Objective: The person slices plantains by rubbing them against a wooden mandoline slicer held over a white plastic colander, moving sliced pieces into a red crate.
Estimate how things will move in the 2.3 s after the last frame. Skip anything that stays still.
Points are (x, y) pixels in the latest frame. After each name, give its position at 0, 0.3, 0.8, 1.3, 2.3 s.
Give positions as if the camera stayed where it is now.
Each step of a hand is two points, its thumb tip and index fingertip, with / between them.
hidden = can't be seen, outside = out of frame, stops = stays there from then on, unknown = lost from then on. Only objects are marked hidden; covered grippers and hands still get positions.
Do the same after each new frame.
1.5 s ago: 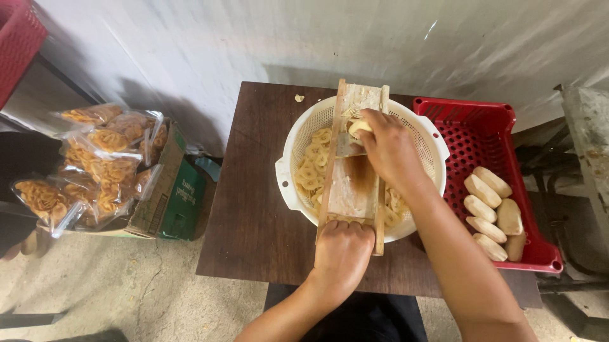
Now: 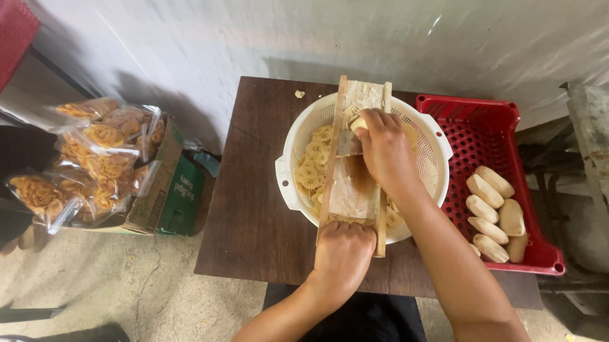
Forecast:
peeled plantain piece: (359, 125) (368, 140) (355, 122) (365, 179) (360, 148)
right hand: (357, 129)/(362, 111) (374, 146)/(376, 122) (360, 127)/(359, 106) (370, 188)/(374, 167) (361, 155)/(363, 138)

